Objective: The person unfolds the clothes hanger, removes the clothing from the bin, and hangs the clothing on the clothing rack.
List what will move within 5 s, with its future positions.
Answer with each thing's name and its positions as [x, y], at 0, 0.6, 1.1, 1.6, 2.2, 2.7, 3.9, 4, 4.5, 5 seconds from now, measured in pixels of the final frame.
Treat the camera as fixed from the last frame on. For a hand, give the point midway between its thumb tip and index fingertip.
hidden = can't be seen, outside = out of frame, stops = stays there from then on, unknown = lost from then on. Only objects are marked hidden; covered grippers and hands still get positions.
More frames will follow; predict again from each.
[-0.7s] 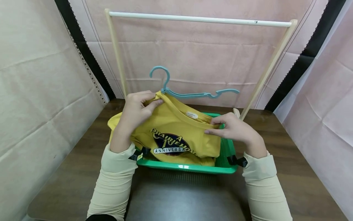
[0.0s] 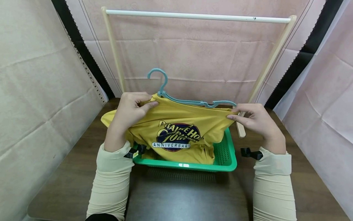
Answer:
yellow printed T-shirt: [175, 128] [178, 129] [180, 134] [179, 135] [177, 133] [181, 134] stops
light blue clothes hanger: [162, 94] [166, 101] [180, 104] [182, 101] [177, 97] [189, 104] [190, 101] [191, 102] [191, 104] [188, 105]
left hand: [156, 103] [158, 112] [169, 115] [174, 112] [169, 108] [180, 114] [167, 109] [164, 110] [169, 113] [174, 114]
right hand: [229, 118] [233, 116] [214, 110] [206, 108] [218, 112] [198, 109] [213, 116] [215, 115] [211, 118] [205, 119]

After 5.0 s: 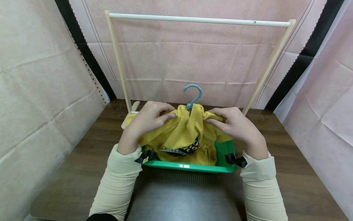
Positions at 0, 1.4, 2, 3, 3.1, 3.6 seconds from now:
yellow printed T-shirt: [184, 135] [184, 131] [185, 129] [195, 115] [197, 110] [199, 101]
light blue clothes hanger: [189, 106] [195, 97] [199, 92] [216, 65] [217, 59] [218, 42]
left hand: [175, 114] [168, 106] [166, 102] [160, 101] [160, 101] [159, 104]
right hand: [205, 120] [222, 114] [225, 111] [240, 86] [242, 81] [245, 64]

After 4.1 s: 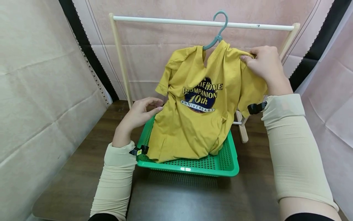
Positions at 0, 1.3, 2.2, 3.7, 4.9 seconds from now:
left hand: [161, 106] [161, 107] [162, 106] [162, 114] [166, 97]
right hand: [242, 54] [241, 65] [208, 95] [210, 131] [219, 104]

